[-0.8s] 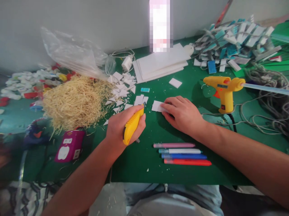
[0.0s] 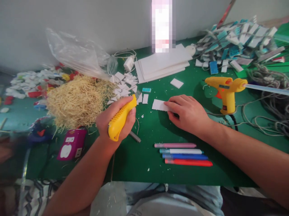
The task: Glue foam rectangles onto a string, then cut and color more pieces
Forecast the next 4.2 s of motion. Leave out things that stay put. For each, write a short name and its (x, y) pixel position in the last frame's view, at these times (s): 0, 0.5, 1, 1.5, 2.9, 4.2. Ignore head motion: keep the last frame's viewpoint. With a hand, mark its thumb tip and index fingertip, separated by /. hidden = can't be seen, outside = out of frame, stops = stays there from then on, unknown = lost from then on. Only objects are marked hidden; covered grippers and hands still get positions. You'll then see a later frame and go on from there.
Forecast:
yellow utility knife: (121, 118) (150, 133) (154, 127) (156, 125) (154, 123) (146, 119)
left hand: (132, 109)/(134, 100) (159, 125)/(161, 115) (157, 123)/(162, 114) (154, 121)/(162, 115) (152, 121)/(160, 111) (156, 115)/(157, 104)

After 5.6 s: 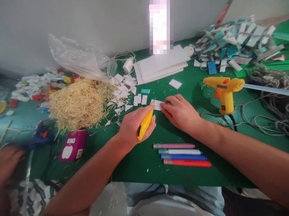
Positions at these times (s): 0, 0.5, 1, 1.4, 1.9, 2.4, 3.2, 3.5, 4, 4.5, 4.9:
yellow utility knife: (145, 123) (143, 128) (140, 134) (140, 122) (145, 121) (143, 128) (141, 124) (141, 124) (139, 125) (132, 124) (137, 124)
left hand: (152, 117)/(156, 109) (151, 120)/(155, 113) (148, 125)/(154, 119) (150, 117)/(152, 108) (153, 116)/(155, 107) (151, 120)/(155, 114) (151, 118)/(153, 110) (150, 118)/(152, 109) (148, 118)/(151, 112) (143, 116)/(145, 108) (146, 118)/(149, 109)
right hand: (162, 108)/(160, 109) (163, 109)/(160, 109) (163, 109)/(161, 109) (163, 109)/(160, 108) (162, 108)/(160, 109) (163, 109)/(160, 109) (163, 109)/(161, 108) (163, 108)/(160, 107) (163, 109)/(159, 108) (165, 108)/(158, 100) (169, 106)/(158, 100)

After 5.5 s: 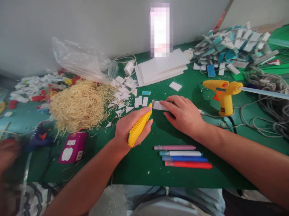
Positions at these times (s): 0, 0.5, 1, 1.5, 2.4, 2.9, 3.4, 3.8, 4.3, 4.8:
yellow utility knife: (140, 125) (141, 124) (143, 123) (149, 123) (144, 123) (136, 121) (112, 116) (115, 115) (121, 116) (111, 112)
left hand: (149, 120)/(153, 111) (151, 120)/(153, 109) (153, 120)/(153, 108) (157, 119)/(159, 109) (154, 120)/(155, 109) (146, 117)/(147, 105) (121, 111)/(115, 95) (124, 108)/(121, 96) (131, 110)/(129, 99) (121, 106)/(117, 93)
right hand: (167, 110)/(159, 103) (166, 110)/(160, 103) (164, 109)/(160, 106) (164, 110)/(162, 110) (164, 111)/(161, 110) (167, 112)/(163, 106) (169, 109)/(165, 103) stops

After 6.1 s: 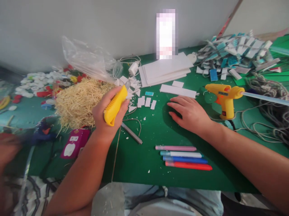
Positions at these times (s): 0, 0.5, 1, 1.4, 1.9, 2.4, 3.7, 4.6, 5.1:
yellow utility knife: (116, 104) (115, 105) (110, 100) (116, 101) (118, 103) (119, 104) (129, 102) (111, 84) (106, 86)
small white foam rectangle: (148, 102) (148, 102) (148, 102) (148, 102) (148, 102) (148, 102) (167, 111) stops
narrow white foam rectangle: (154, 104) (154, 104) (154, 104) (154, 104) (154, 104) (154, 104) (172, 113) stops
left hand: (128, 101)/(122, 88) (126, 99)/(122, 90) (121, 97)/(115, 85) (124, 99)/(122, 89) (124, 102)/(124, 91) (124, 101)/(125, 91) (128, 103)/(134, 93) (106, 91)/(106, 81) (107, 90)/(99, 80)
right hand: (171, 111)/(166, 105) (169, 112)/(164, 109) (168, 112)/(162, 108) (166, 114)/(161, 106) (171, 126)/(158, 124) (152, 112)/(146, 98) (167, 115)/(167, 108) (173, 115)/(169, 111) (174, 115)/(169, 111)

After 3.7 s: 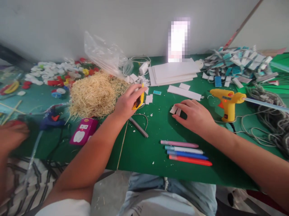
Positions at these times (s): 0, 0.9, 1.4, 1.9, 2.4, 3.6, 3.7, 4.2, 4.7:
yellow utility knife: (140, 98) (127, 79) (123, 80) (135, 97) (139, 98) stops
gray marker: (138, 127) (138, 127) (138, 127) (138, 127) (138, 127) (142, 132) (141, 134) (152, 118) (176, 130)
left hand: (139, 98)/(146, 90) (123, 85)/(123, 77) (124, 85)/(117, 75) (134, 97)/(138, 94) (166, 114)/(165, 105) (135, 127)/(141, 129) (134, 130)/(139, 132) (162, 114)/(160, 111) (171, 130)/(169, 133)
right hand: (173, 113)/(174, 108) (179, 113)/(175, 110) (180, 114)/(175, 110) (180, 116)/(175, 108) (181, 116)/(176, 103) (182, 113)/(176, 106) stops

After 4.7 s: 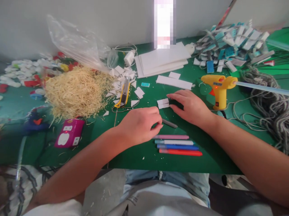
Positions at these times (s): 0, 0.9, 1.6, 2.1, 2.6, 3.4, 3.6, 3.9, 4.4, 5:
pink marker: (171, 137) (167, 109) (170, 111) (187, 82) (200, 94) (186, 98) stops
translucent marker cap: (156, 137) (158, 109) (161, 112) (159, 126) stops
left hand: (159, 124)/(158, 127) (159, 110)/(162, 109) (157, 112)/(160, 111) (160, 129)/(156, 129) (163, 107)/(163, 98) (161, 107)/(162, 101) stops
right hand: (172, 104)/(166, 98) (166, 113)/(163, 105) (161, 114)/(172, 115) (187, 91)/(176, 80) (185, 88)/(188, 88) (175, 93)/(176, 99) (176, 94)/(176, 100) stops

